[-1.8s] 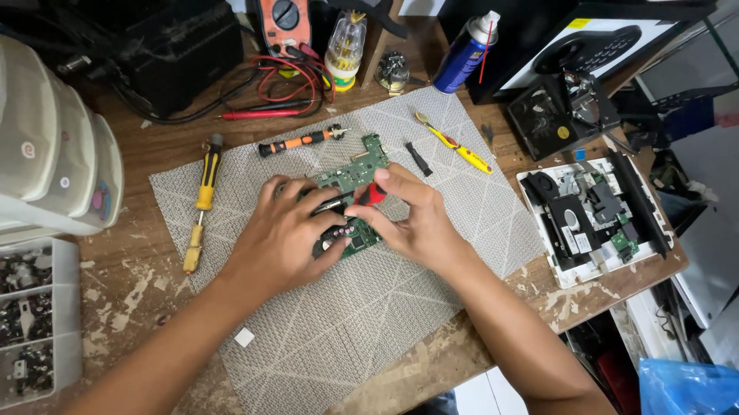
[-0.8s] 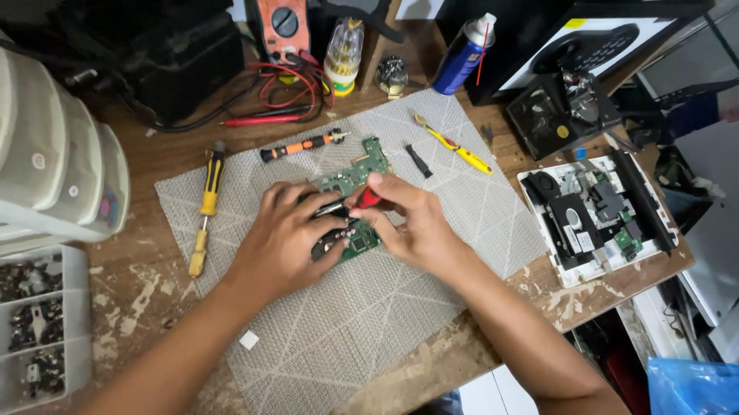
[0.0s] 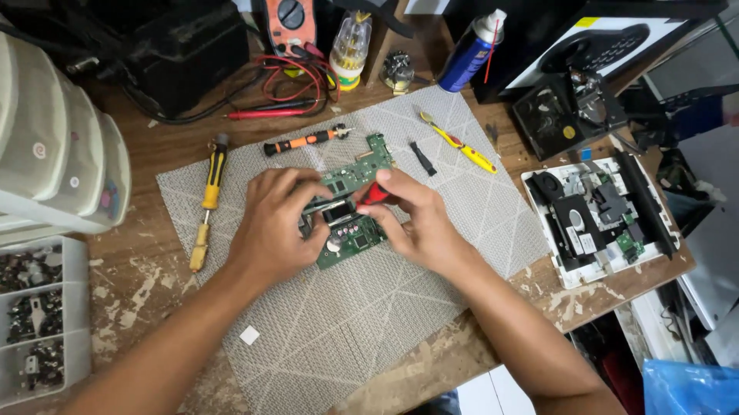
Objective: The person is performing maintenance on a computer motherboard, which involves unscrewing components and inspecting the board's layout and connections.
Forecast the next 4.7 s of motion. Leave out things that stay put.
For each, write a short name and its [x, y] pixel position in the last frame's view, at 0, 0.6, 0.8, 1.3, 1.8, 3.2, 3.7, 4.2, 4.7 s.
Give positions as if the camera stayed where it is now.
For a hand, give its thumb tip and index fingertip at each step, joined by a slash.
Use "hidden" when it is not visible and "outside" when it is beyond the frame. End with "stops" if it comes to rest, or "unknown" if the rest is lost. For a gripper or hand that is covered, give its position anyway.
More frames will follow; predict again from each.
red and black screwdriver: [372, 195] [384, 172] [380, 171] [378, 173] [375, 173] [357, 195] [339, 206] [333, 206] [355, 176]
left hand: [316, 220]/[329, 200] [332, 224]/[335, 210] [334, 222]/[336, 207] [336, 224]/[336, 207] [337, 224]/[336, 209] [307, 228]/[327, 181] stops
right hand: [365, 209]/[377, 172] [382, 180]/[419, 136] [378, 181]/[411, 135] [376, 182]/[404, 135] [371, 184]/[396, 136] [349, 210]/[380, 158] [335, 218]/[343, 176] [326, 221]/[338, 179] [346, 187]/[382, 138]

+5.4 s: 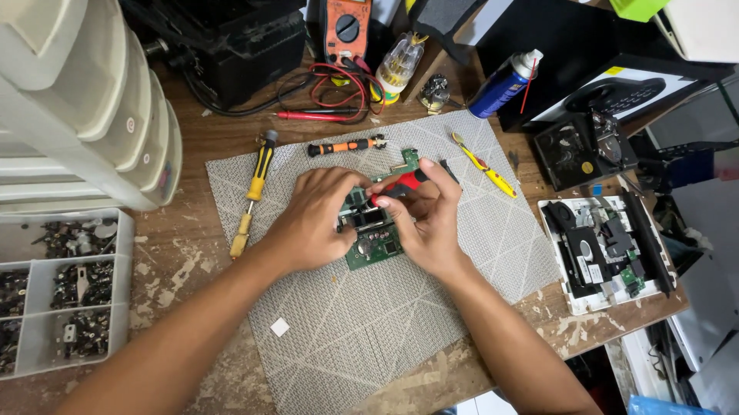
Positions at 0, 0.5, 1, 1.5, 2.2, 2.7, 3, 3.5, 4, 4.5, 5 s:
green motherboard: [378, 210] [378, 209] [377, 210] [376, 212] [383, 215] [390, 219] [396, 212] [403, 209] [396, 208] [395, 207] [398, 199]
red and black screwdriver: [395, 189] [380, 193] [369, 193] [378, 191] [378, 196] [397, 195] [488, 161] [470, 162] [475, 163] [470, 162] [485, 162]
left hand: [347, 228]/[368, 185] [347, 230]/[364, 188] [347, 226]/[363, 188] [349, 230]/[364, 182] [376, 267]/[360, 194] [386, 273]/[369, 190] [380, 277]/[382, 191] [386, 267]/[388, 192] [367, 237]/[368, 213] [358, 231]/[362, 205] [374, 221]/[363, 211]
right hand: [382, 200]/[423, 156] [370, 207]/[390, 162] [358, 208]/[371, 167] [366, 202]/[387, 159] [370, 206]/[381, 166] [380, 205]/[400, 157] [484, 168]/[519, 117] [441, 164]/[452, 173] [449, 162]/[456, 164] [446, 162]/[452, 164] [483, 147]/[462, 165]

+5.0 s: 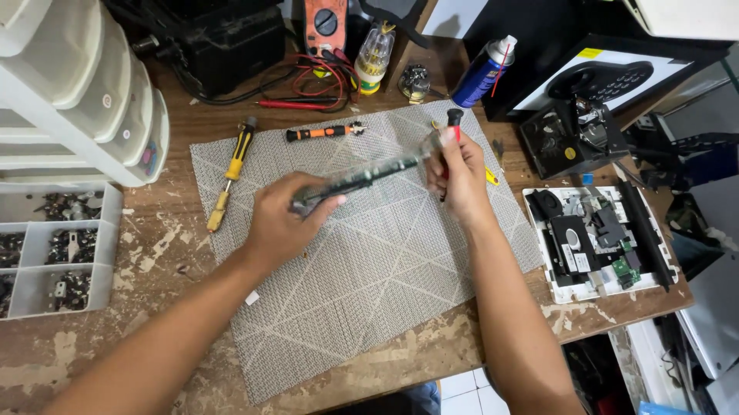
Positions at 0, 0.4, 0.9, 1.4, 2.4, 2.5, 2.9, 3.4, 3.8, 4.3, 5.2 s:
green motherboard: [365, 179] [369, 204] [372, 212] [378, 217] [375, 212] [375, 209] [359, 181] [351, 164] [353, 161] [348, 164] [338, 170]
red and black screwdriver: [451, 143] [438, 155] [433, 155] [435, 155] [430, 156] [428, 156] [424, 150] [414, 176] [430, 186] stops
left hand: [340, 198]/[330, 189] [338, 208]/[341, 213] [340, 212]/[333, 220] [333, 205]/[325, 217] [329, 200]/[326, 210] [332, 199]/[324, 207] [342, 194]/[333, 186] [331, 174]/[324, 176] [329, 174]/[326, 170] [346, 194]/[321, 175] [323, 195]/[316, 176]
right hand: [447, 128]/[430, 147] [413, 153]/[405, 150] [405, 160]/[404, 145] [406, 160]/[404, 163] [401, 161]/[401, 163] [400, 162]/[399, 165] [405, 153]/[402, 162] [405, 186]/[410, 164] [428, 174]/[434, 156] [429, 171]/[435, 160] [436, 156]/[434, 150]

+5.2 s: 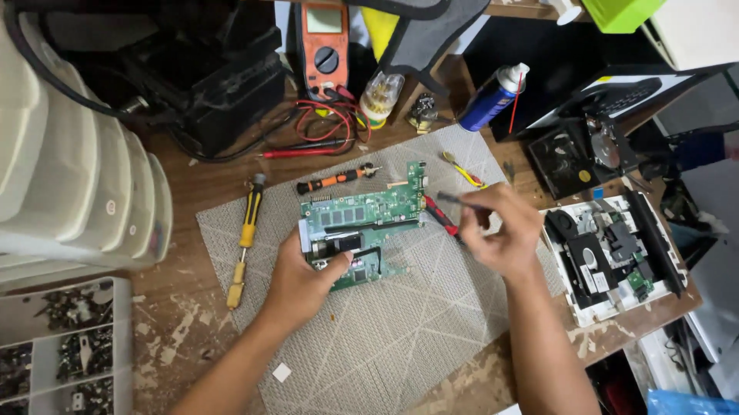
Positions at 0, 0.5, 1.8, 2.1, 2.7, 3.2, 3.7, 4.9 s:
green motherboard: [360, 229] [369, 242] [378, 243] [372, 240] [365, 236] [368, 232] [370, 236] [373, 241]
small flat black tool: [458, 201] [392, 246] [376, 250] [382, 253] hidden hidden hidden [399, 240]
left hand: [349, 259]/[337, 236] [351, 260]/[351, 228] [353, 262]/[360, 241] [352, 259]/[357, 237] [331, 236]/[352, 222] [302, 235]/[322, 226] [316, 230]/[345, 227] [314, 229]/[344, 233]
right hand: [461, 206]/[459, 200] [400, 244]/[388, 241] [384, 253]/[376, 248] [383, 250]/[380, 247] [374, 260]/[367, 259] [358, 264]/[345, 264] [370, 267]/[355, 270] [399, 245]/[390, 244]

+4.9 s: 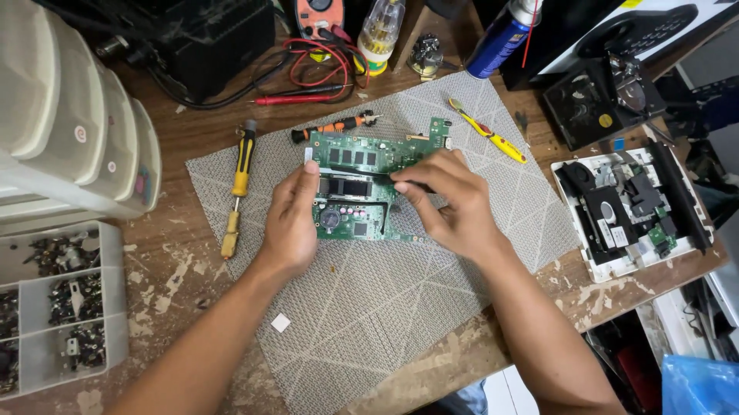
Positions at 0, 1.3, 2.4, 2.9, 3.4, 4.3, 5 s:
green motherboard: [372, 187] [373, 187] [376, 204] stops
small flat black tool: [398, 180] [382, 190] hidden hidden hidden hidden hidden
left hand: [308, 173]/[341, 181] [315, 175]/[349, 197] [305, 172]/[372, 194] [324, 174]/[369, 183] [327, 173]/[357, 220] [320, 174]/[344, 216] [323, 171]/[325, 222]
right hand: [399, 186]/[389, 184] [393, 195]/[384, 198] [363, 184]/[352, 182] [369, 178]/[362, 185] [349, 208]/[344, 210] [340, 216]/[343, 210] [366, 207]/[363, 206]

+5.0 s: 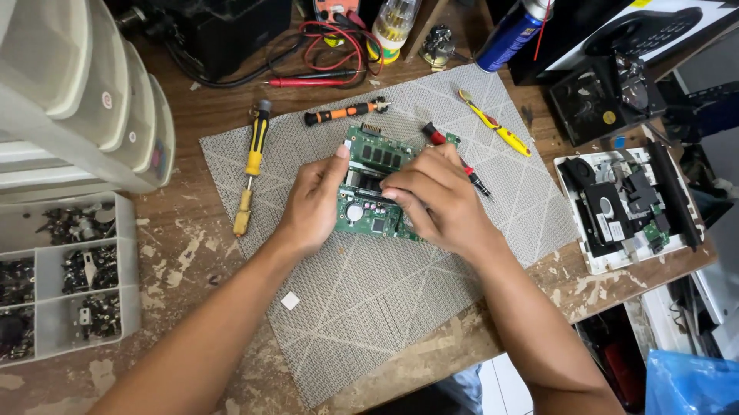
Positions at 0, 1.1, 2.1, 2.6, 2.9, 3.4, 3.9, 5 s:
left hand: [339, 153]/[339, 204] [319, 146]/[338, 185] [350, 160]/[348, 209] [345, 161]/[352, 200] [349, 153]/[369, 200] [340, 155]/[368, 200] [343, 150]/[368, 190] [343, 145]/[372, 182]
right hand: [384, 189]/[380, 187] [405, 184]/[407, 188] [412, 186]/[394, 178] [410, 183]/[402, 187] [400, 189]/[393, 181] [401, 192]/[388, 185] [405, 195]/[394, 194] [400, 190]/[386, 182]

